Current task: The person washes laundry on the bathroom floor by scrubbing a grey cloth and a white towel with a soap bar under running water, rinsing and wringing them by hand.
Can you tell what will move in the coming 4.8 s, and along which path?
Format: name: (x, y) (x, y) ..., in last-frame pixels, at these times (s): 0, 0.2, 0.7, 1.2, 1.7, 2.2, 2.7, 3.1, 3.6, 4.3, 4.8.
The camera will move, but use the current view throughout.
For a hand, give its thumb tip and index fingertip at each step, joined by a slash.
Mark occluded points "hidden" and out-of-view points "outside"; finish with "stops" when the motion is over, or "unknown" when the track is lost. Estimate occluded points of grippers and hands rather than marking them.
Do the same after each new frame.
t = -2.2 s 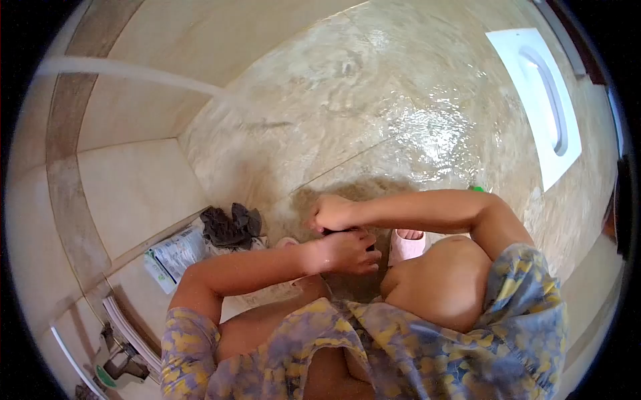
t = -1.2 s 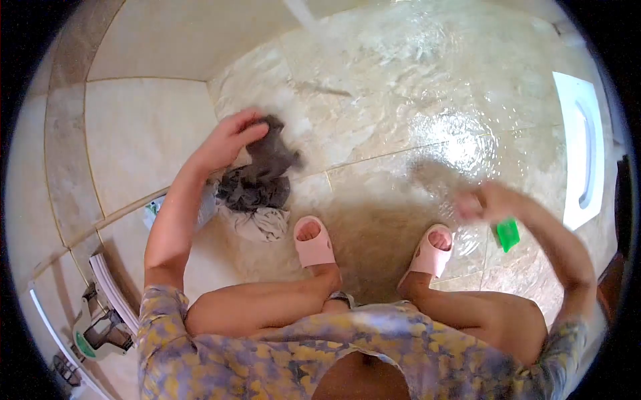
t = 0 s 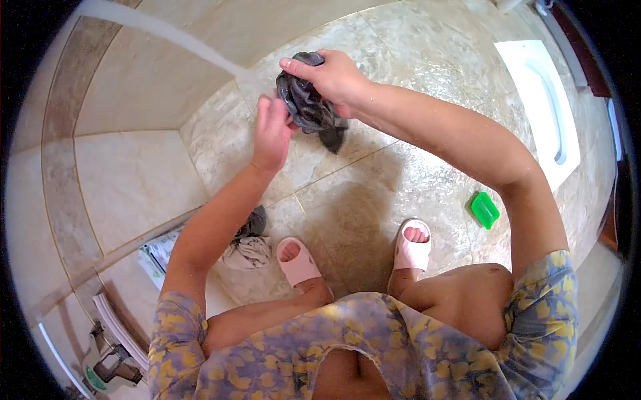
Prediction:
dark grey cloth: (309, 100) (301, 98) (287, 66) (338, 111) (350, 120) (355, 53) (349, 122) (345, 126) (373, 105) (371, 101) (367, 109)
green soap bar: (485, 210) (485, 210) (485, 210) (485, 210) (485, 210) (485, 210) (480, 204) (398, 139) (365, 31) (326, 70) (383, 55)
left hand: (280, 99)/(288, 98) (257, 93)/(265, 92) (178, 72)/(190, 68) (267, 166)/(270, 167) (267, 123)/(265, 118) (249, 111)/(255, 103) (258, 149)/(260, 141) (284, 167)/(282, 141) (354, 172)/(337, 151) (311, 166)/(279, 144) (321, 163)/(284, 145)
right hand: (279, 68)/(293, 73) (292, 77)/(304, 74) (354, 37)/(364, 24) (404, 140)/(404, 134) (372, 65)/(367, 62) (458, 71)/(456, 65) (478, 218)/(479, 194) (402, 154)/(398, 134) (355, 47)/(353, 35) (331, 96)/(323, 86) (381, 79)/(377, 62)

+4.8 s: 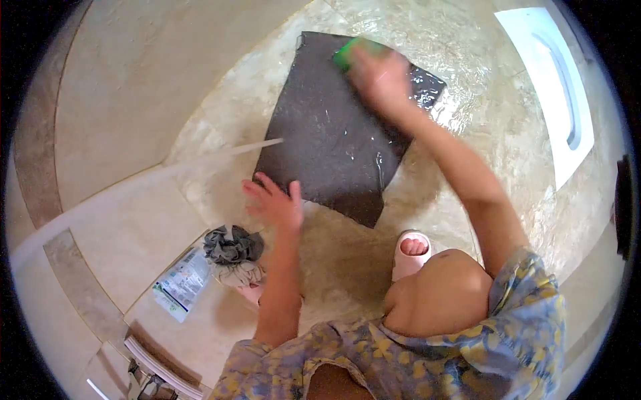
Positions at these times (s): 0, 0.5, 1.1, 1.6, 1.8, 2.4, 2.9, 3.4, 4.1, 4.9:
dark grey cloth: (343, 125) (336, 125) (330, 125) (329, 131) (317, 151) (319, 153) (270, 98) (319, 104) (319, 126) (329, 128)
green soap bar: (353, 54) (381, 83) (327, 197) (261, 155) (293, 63) (305, 65) (387, 25) (312, 125) (319, 23) (294, 170)
left hand: (305, 184)/(262, 173) (339, 194)/(295, 172) (343, 219)/(302, 194) (306, 193)/(267, 179) (294, 192)/(257, 177) (229, 173)/(224, 169) (262, 210)/(256, 203) (309, 184)/(265, 161) (313, 203)/(269, 183) (313, 208)/(268, 187)
right hand: (358, 80)/(350, 60) (383, 113)/(377, 95) (366, 147)/(350, 134) (288, 145)/(276, 140) (303, 81)/(287, 68) (318, 70)/(302, 44) (388, 38)/outside (336, 131)/(317, 118) (313, 43)/(306, 30) (323, 158)/(304, 154)

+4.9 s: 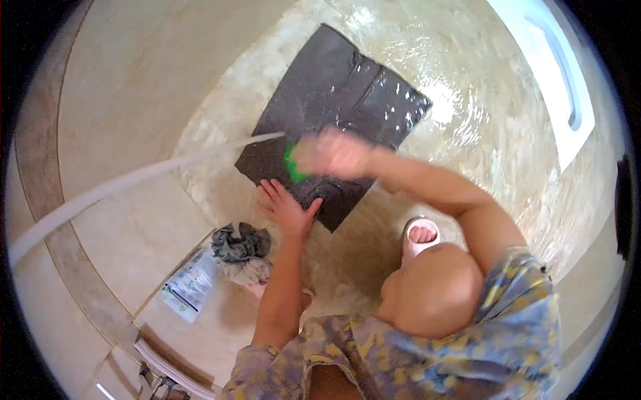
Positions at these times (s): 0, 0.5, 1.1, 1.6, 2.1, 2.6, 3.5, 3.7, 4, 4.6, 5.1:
dark grey cloth: (330, 120) (331, 125) (325, 136) (313, 116) (255, 123) (248, 121) (262, 150) (250, 148) (269, 120) (242, 137) (237, 121)
green soap bar: (297, 161) (333, 187) (404, 91) (468, 85) stops
left hand: (319, 200)/(272, 182) (321, 207)/(272, 184) (313, 210)/(264, 191) (267, 161)/(234, 148) (313, 124)/(310, 124) (253, 108)/(254, 117) (250, 188)/(246, 175) (209, 134)/(224, 120) (232, 140)/(239, 134) (222, 114)/(217, 119) (258, 133)/(254, 112)
right hand: (326, 149)/(307, 145) (360, 182)/(340, 179) (416, 111)/(406, 98) (393, 106)/(392, 88) (280, 86)/(255, 107) (241, 116)/(234, 128) (242, 95)/(224, 115) (218, 115)/(214, 128) (268, 60)/(237, 86) (225, 112)/(227, 131) (207, 100)/(210, 123)

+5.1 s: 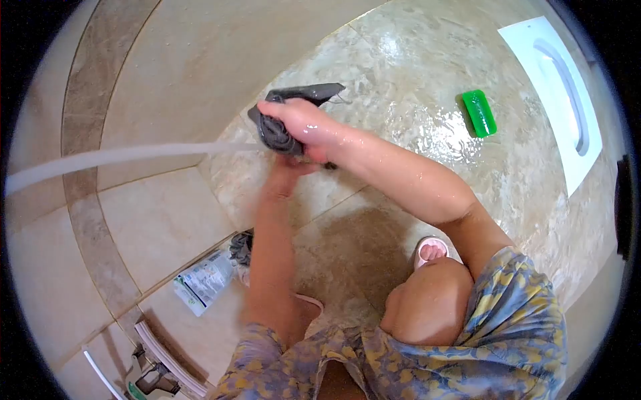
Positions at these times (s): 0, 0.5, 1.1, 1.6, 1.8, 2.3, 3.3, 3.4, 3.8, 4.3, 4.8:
dark grey cloth: (282, 125) (289, 130) (272, 136) (286, 159) (293, 161) (299, 156) (359, 191) (365, 194) (387, 209) hidden hidden
blue-grey cloth: (243, 246) (243, 246) (243, 246) (243, 246) (243, 246) (243, 246) (243, 246) (243, 246) (243, 246) (263, 247) (276, 136)
left hand: (294, 143)/(291, 125) (263, 148)/(247, 136) (271, 156)/(256, 137) (248, 163)/(288, 124) (291, 169)/(306, 144) (316, 156)/(313, 147) (380, 178)/(378, 180) (382, 172)/(377, 170) (396, 221)/(393, 210) (254, 246)/(251, 240) (254, 127)/(256, 117)
right hand: (260, 104)/(260, 123) (331, 107)/(332, 115) (285, 142)/(262, 121) (260, 154)/(252, 145) (263, 154)/(255, 152) (271, 130)/(280, 140) (344, 156)/(337, 163) (348, 154)/(342, 159) (367, 185)/(371, 198) (506, 286)/(513, 285) (291, 153)/(282, 110)

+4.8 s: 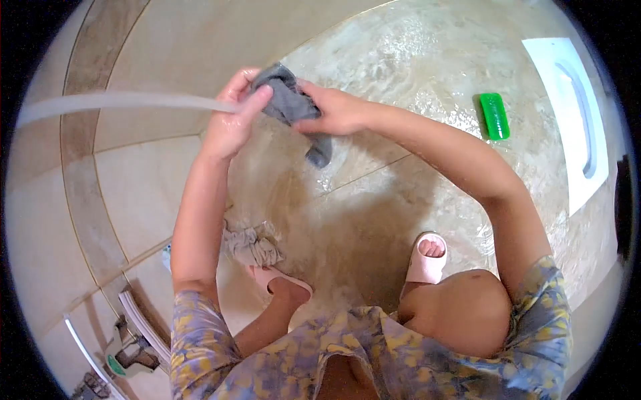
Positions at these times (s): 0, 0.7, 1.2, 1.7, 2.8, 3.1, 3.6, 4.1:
blue-grey cloth: (288, 105) (301, 82) (324, 84) (379, 84) (378, 109) (359, 115) (358, 120) (357, 124)
green soap bar: (494, 116) (494, 116) (494, 116) (494, 116) (323, 90) (385, 26) (400, 23) (423, 46)
left hand: (267, 92)/(270, 83) (260, 83)/(241, 75) (211, 94)/(195, 101) (317, 178)/(318, 165) (331, 171)/(302, 141) (320, 173)/(286, 145) unknown
right hand: (301, 125)/(297, 82) (347, 77)/(346, 67) (348, 57)/(355, 43) (451, 109)/(451, 77) (338, 108)/(333, 94) (379, 48)/(372, 35) (393, 47)/(385, 31) (427, 65)/(418, 49)

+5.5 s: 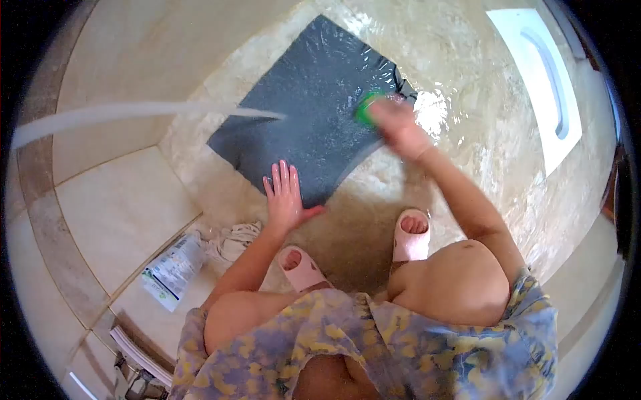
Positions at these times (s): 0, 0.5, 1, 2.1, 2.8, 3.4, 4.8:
blue-grey cloth: (311, 115) (301, 130) (286, 95) (338, 111) (332, 116) (322, 117) (281, 92)
green soap bar: (370, 110) (298, 40) outside (330, 3) (291, 147) (393, 91) (460, 63)
left hand: (321, 210)/(290, 166) (226, 149)/(209, 140) (169, 150)/(166, 149) (298, 185)/(271, 152) (288, 198)/(259, 166) (326, 214)/(300, 175) (312, 109)/(306, 84)
right hand: (384, 123)/(371, 108) (312, 52)/(313, 23) (316, 2)/outside (336, 34)/(327, 23) (311, 142)/(294, 139) (396, 117)/(384, 101) (315, 58)/(277, 72)

